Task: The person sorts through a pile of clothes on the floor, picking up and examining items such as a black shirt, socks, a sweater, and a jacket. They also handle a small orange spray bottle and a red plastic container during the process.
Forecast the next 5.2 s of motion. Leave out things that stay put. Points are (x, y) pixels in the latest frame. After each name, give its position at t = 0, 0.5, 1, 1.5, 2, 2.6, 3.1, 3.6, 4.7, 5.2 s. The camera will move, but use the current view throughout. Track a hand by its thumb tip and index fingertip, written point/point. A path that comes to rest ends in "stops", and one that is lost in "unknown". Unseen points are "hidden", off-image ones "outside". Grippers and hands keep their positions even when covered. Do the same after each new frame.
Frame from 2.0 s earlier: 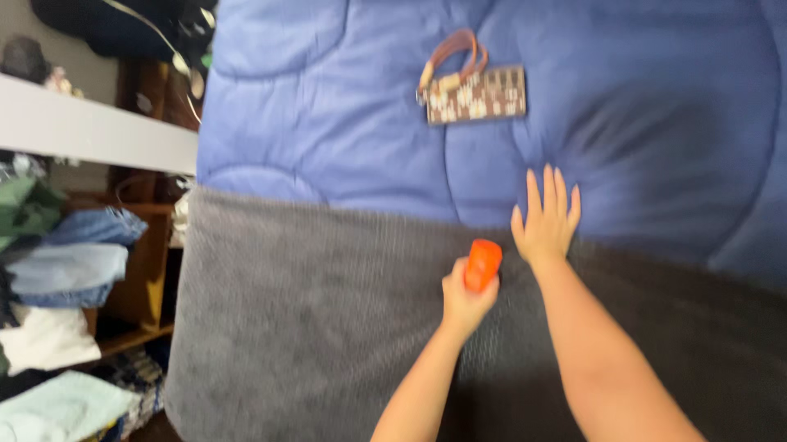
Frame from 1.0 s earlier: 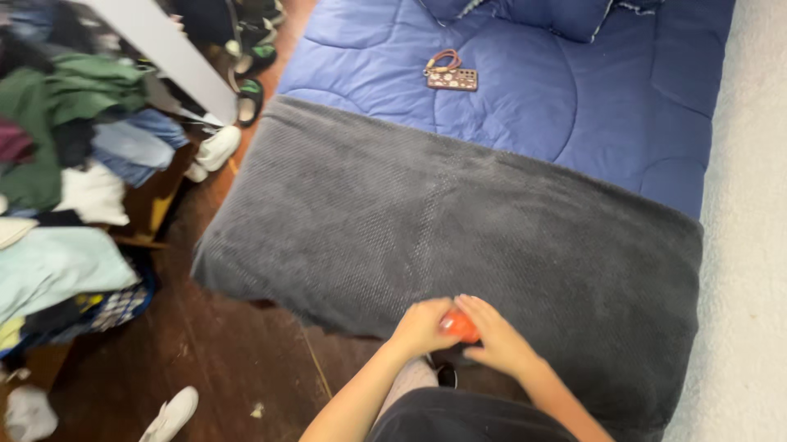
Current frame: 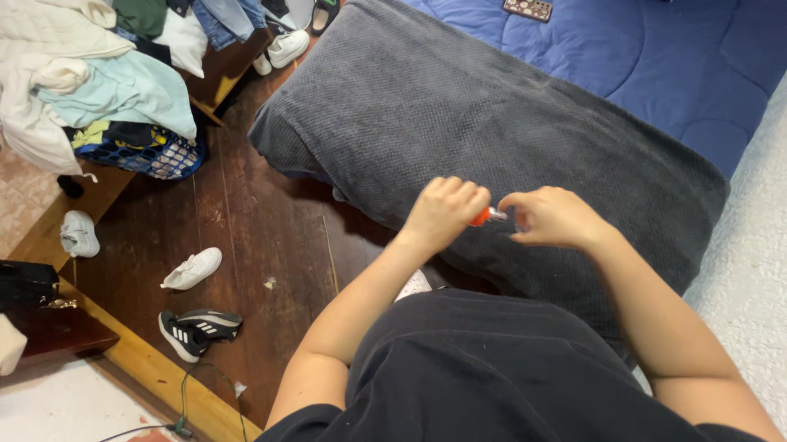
orange spray bottle: (478, 216) (431, 164) (394, 91) (371, 59) (329, 42) (396, 89) (523, 160) (515, 200) (199, 133) (91, 76)
clear plastic bottle cap: (521, 219) (468, 203) (446, 130) (402, 99) (423, 114) (458, 143) (533, 229) (573, 235) (183, 94) (67, 43)
left hand: (478, 203)/(477, 195) (443, 163)/(435, 114) (406, 88)/(397, 56) (379, 51)/(365, 23) (340, 44)/(329, 11) (406, 94)/(409, 65) (530, 167)/(550, 141) (519, 212)/(541, 169) (162, 104)/(189, 84) (125, 117)/(22, 31)
right hand: (513, 229)/(508, 202) (454, 224)/(449, 193) (425, 148)/(426, 121) (387, 113)/(382, 92) (405, 122)/(410, 110) (438, 151)/(447, 139) (509, 227)/(522, 218) (553, 242)/(572, 221) (213, 168)/(172, 73) (122, 110)/(63, 16)

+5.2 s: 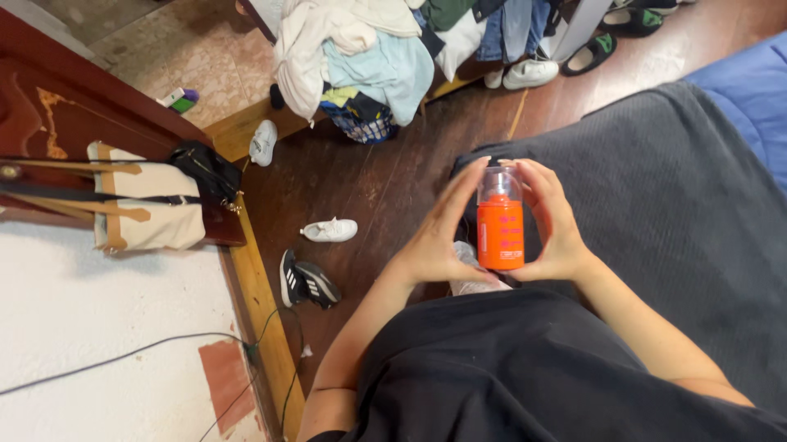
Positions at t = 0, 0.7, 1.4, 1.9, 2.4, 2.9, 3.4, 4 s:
orange spray bottle: (500, 232) outside outside outside outside outside outside outside
clear plastic bottle cap: (499, 185) outside outside outside outside outside outside outside
left hand: (496, 279)/(477, 166) outside outside outside outside outside outside outside
right hand: (496, 268)/(522, 165) outside outside outside outside outside outside outside

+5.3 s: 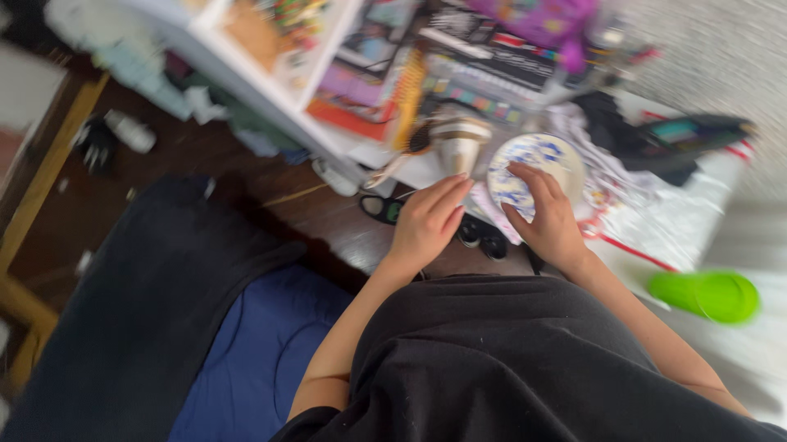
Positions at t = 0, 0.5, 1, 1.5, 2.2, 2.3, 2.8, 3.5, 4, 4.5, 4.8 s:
left hand: (460, 210)/(467, 183) (236, 294)/(209, 269) (155, 264)/(116, 242) (43, 134)/(1, 93) outside outside outside outside outside outside outside/(17, 24)
right hand: (505, 209)/(513, 171) (287, 239)/(269, 225) (163, 212)/(138, 201) (89, 112)/(72, 99) outside outside outside outside outside outside outside

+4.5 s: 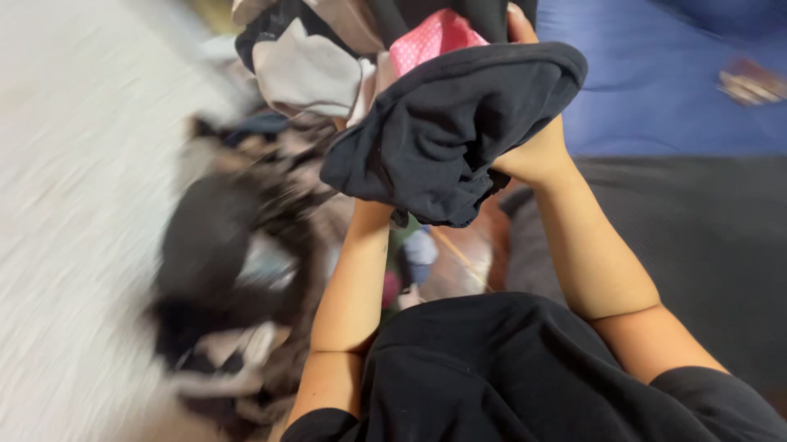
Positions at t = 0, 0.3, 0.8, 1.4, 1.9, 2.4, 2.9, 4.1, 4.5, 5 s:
bundle of black and pink clothes: (430, 104) (654, 166) outside outside stops
stuffed black plastic bag: (228, 252) (228, 252) (228, 252) (228, 252) (228, 252) (311, 171) (320, 173) outside outside outside
left hand: (432, 147)/(378, 97) (661, 214)/(628, 132) outside outside (391, 251)/(347, 209) (323, 231)/(283, 240) (316, 226)/(298, 216) (681, 265)/(679, 220) outside outside
right hand: (456, 152)/(508, 41) (721, 242)/outside outside outside (450, 233)/(441, 170) (362, 153)/(380, 78) (368, 155)/(367, 116) outside outside outside

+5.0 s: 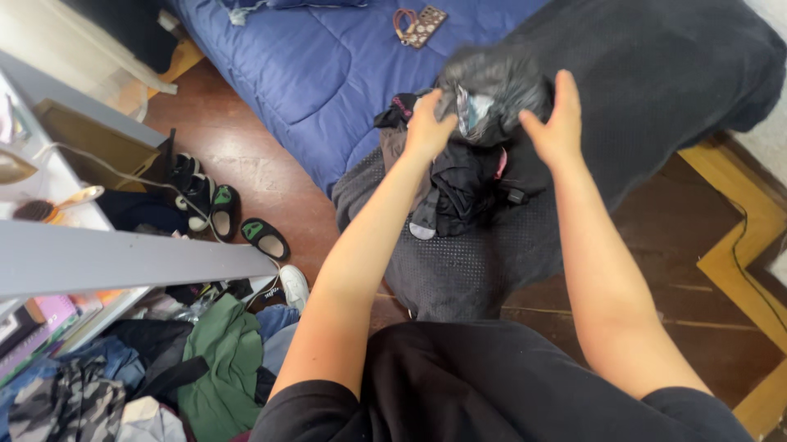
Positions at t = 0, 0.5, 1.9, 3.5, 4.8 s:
stuffed black plastic bag: (494, 93) (462, 115) hidden hidden hidden
bundle of gray and purple clothes with socks: (98, 411) (98, 411) outside (181, 388) (512, 181)
left hand: (451, 117)/(433, 91) (350, 206)/(330, 168) outside outside (448, 169)/(437, 160)
right hand: (525, 114)/(565, 74) (359, 205)/(340, 157) outside (186, 415)/(176, 403) (539, 190)/(575, 154)

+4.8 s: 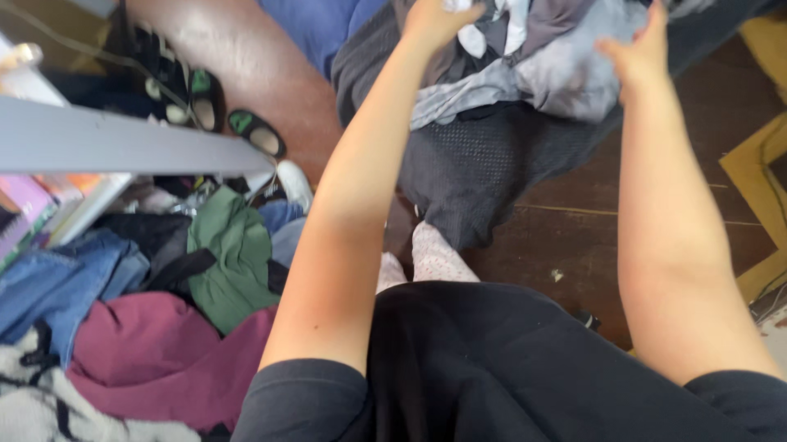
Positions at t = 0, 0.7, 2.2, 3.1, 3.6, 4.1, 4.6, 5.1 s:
bundle of gray and purple clothes with socks: (547, 49) (568, 4) (568, 4) (568, 4) hidden hidden hidden hidden
small white sock: hidden (352, 188) (368, 168) hidden hidden hidden hidden hidden
gray knit sweater with dark trim: (49, 399) (49, 399) (49, 399) (49, 399) (49, 399) (49, 399) (49, 414) (85, 420)
left hand: (484, 18)/(469, 6) (371, 240)/(365, 230) (367, 179)/(361, 168) (371, 100)/(363, 62) (203, 389)/(175, 392) outside outside outside
right hand: (599, 46)/outside (395, 216)/(387, 202) (381, 187)/(379, 166) (410, 74)/(395, 17) (204, 303)/(154, 311) (135, 431)/outside (85, 414)/(112, 381) (122, 382)/(132, 384)

